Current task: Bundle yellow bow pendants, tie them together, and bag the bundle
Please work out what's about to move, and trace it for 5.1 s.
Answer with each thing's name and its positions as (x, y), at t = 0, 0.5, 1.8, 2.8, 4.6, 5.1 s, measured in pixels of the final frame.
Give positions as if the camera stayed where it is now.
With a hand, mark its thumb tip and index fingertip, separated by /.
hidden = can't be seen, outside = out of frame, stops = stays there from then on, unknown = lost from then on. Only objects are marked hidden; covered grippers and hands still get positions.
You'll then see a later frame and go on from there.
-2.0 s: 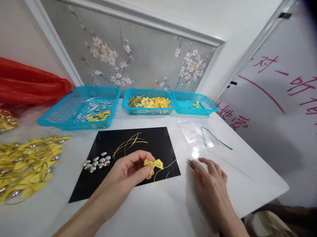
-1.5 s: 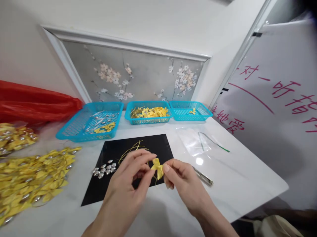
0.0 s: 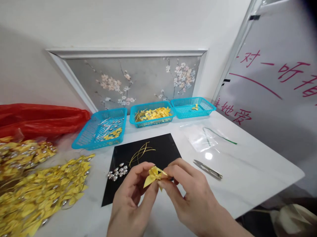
yellow bow pendant: (154, 176) (154, 182) (150, 192) (161, 191) outside hidden
left hand: (160, 179)/(153, 167) (157, 181)/(149, 167) (158, 191)/(153, 182) (147, 204)/(158, 195) unknown
right hand: (166, 182)/(163, 184) (167, 184)/(162, 179) (160, 196)/(153, 217) (167, 187)/(166, 201) outside (55, 216)/(56, 206)

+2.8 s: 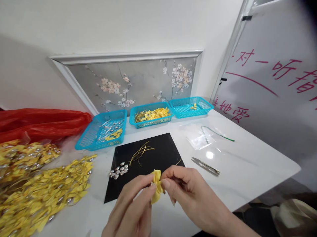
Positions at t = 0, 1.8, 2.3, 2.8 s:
yellow bow pendant: (157, 185) outside hidden hidden
metal thread snips: (206, 167) hidden hidden (193, 170)
right hand: (162, 181)/(162, 194) outside (61, 210)/(62, 202) (200, 165)/(194, 166)

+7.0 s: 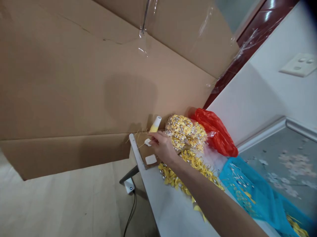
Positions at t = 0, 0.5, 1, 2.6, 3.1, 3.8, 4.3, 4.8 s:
offcut of gold string: (144, 144) (158, 140) stops
right hand: (152, 142)/(146, 136) (151, 147)/(147, 136) outside unknown

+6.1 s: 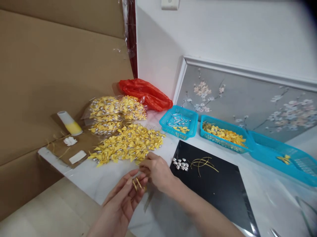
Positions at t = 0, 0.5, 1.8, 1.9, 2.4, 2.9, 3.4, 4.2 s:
bunch of yellow bow pendants: (137, 184) (146, 185) (145, 175) (148, 176) (155, 176) (157, 179) (156, 174) (144, 181)
left hand: (136, 181)/(138, 171) (147, 184)/(147, 173) (143, 171)/(144, 162) (147, 173)/(148, 162) (153, 174)/(155, 163) (154, 174)/(154, 164) (150, 171)/(153, 162) (140, 175)/(143, 166)
right hand: (143, 167)/(140, 168) (162, 168)/(155, 170) (165, 145)/(165, 147) (168, 148)/(167, 151) (162, 178)/(156, 178) (161, 138)/(158, 136) (164, 160)/(164, 162) (155, 145)/(153, 143)

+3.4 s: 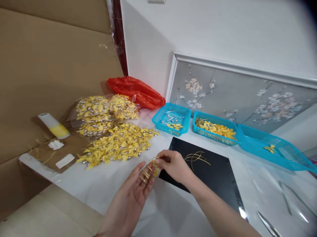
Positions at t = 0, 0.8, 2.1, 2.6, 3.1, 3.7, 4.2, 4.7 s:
bunch of yellow bow pendants: (148, 174) (135, 182) (139, 179) (133, 179) (130, 183) (132, 181) (138, 180) (135, 178)
left hand: (141, 171)/(145, 162) (130, 176)/(134, 166) (134, 174)/(138, 165) (132, 177)/(134, 167) (123, 173)/(131, 164) (129, 174)/(137, 164) (132, 184)/(138, 177) (133, 184)/(135, 186)
right hand: (156, 159)/(156, 161) (147, 145)/(145, 143) (151, 173)/(148, 174) (146, 172)/(144, 174) (142, 177)/(138, 175) (138, 184)/(135, 190) (147, 173)/(144, 178) (145, 188)/(137, 187)

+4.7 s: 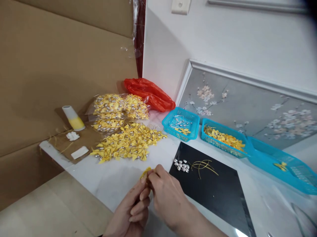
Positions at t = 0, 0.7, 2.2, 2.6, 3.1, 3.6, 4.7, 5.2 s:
bunch of yellow bow pendants: (147, 176) (140, 181) (139, 180) (139, 183) (140, 178) (143, 175) (136, 179) (136, 187)
left hand: (144, 181)/(147, 183) (139, 183)/(141, 185) (139, 182)/(142, 183) (142, 184)/(147, 179) (143, 182)/(143, 183) (142, 180)/(142, 183) (141, 179)/(145, 180) (147, 188)/(148, 195)
right hand: (156, 187)/(147, 184) (149, 151)/(144, 149) (155, 183)/(144, 165) (155, 147)/(152, 144) (157, 163)/(153, 165) (160, 164)/(156, 164) (150, 161)/(144, 164) (144, 187)/(126, 191)

